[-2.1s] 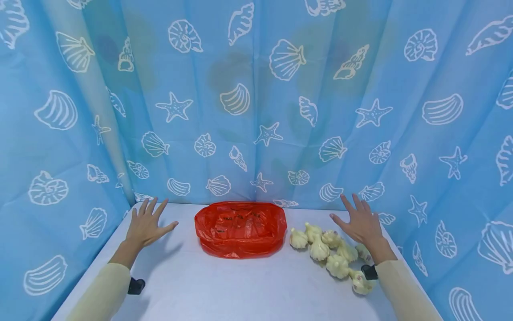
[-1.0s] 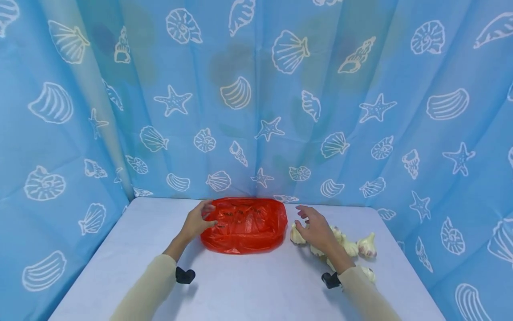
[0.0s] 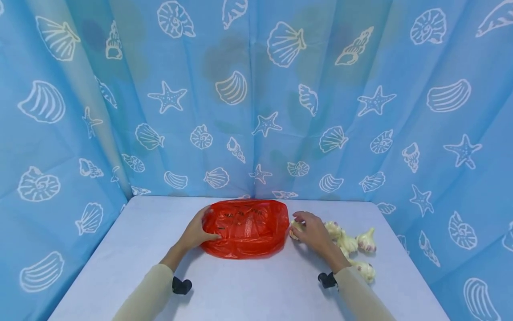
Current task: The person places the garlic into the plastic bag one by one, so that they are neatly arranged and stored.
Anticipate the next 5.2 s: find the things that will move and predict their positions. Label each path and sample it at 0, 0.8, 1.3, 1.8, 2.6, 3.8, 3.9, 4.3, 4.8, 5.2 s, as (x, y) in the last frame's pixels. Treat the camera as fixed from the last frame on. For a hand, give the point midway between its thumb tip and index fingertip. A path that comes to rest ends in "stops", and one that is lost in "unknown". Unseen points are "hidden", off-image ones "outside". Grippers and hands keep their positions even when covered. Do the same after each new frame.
white garlic bulb: (295, 231) (296, 229) (296, 229) (296, 227) (291, 206) (241, 200) (239, 203) (237, 207) (236, 211) (235, 213)
right hand: (294, 220) (295, 225) (295, 225) (295, 222) (291, 201) (244, 196) (243, 198) (240, 203) (239, 206) (238, 208)

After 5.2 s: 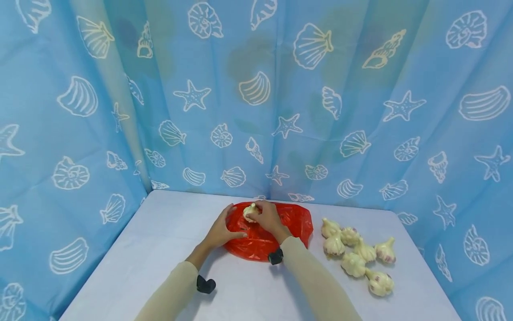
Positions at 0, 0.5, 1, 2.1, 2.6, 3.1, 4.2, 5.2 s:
right hand: (253, 208) (253, 209) (254, 208) (257, 205) (278, 197) (309, 198) (333, 218) (334, 232)

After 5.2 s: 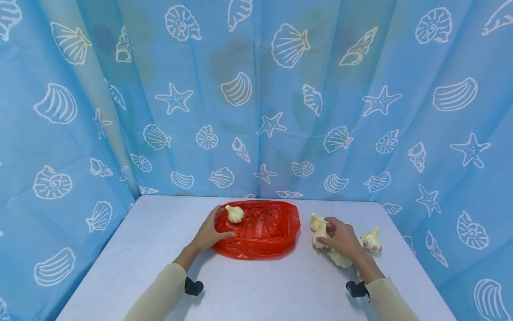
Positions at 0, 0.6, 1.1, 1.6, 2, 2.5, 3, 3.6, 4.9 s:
white garlic bulb: (320, 240) (321, 239) (320, 239) (320, 236) (317, 230) (310, 221) (297, 212) (274, 199) (255, 208)
right hand: (321, 226) (321, 231) (320, 234) (321, 229) (319, 224) (312, 216) (299, 208) (277, 195) (258, 204)

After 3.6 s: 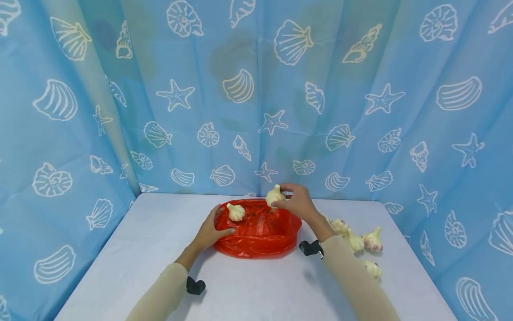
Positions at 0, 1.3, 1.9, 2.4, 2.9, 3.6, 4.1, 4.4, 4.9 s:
white garlic bulb: (275, 198) (256, 206) stops
right hand: (278, 194) (259, 202) (258, 206) (257, 206) (258, 206) (258, 205) (258, 204) (261, 200) (274, 193)

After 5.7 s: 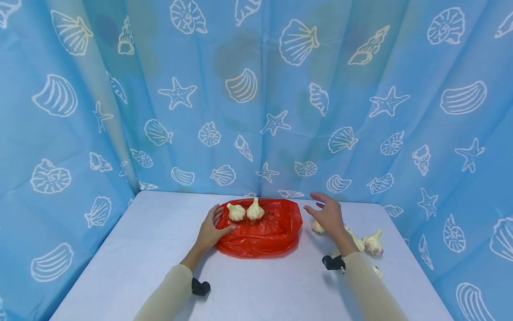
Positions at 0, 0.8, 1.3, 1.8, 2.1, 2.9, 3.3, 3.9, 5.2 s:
white garlic bulb: (317, 226) (319, 222) (317, 220) (316, 221) (316, 220) (317, 221) (317, 220) (317, 220) (310, 206)
right hand: (309, 198) (318, 212) (316, 216) (316, 218) (316, 217) (316, 218) (316, 218) (318, 218) (309, 203)

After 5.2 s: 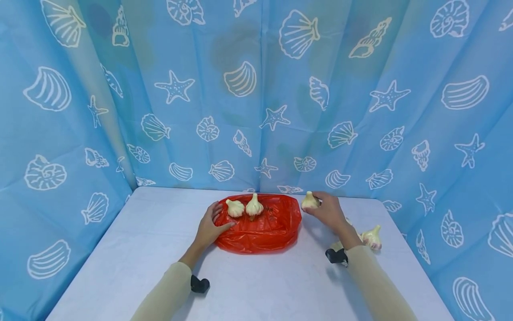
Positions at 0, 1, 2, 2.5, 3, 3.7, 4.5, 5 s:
white garlic bulb: (309, 202) (281, 195) (275, 202) (274, 204) (273, 205) stops
right hand: (309, 198) (283, 192) (278, 199) (276, 201) (275, 202) stops

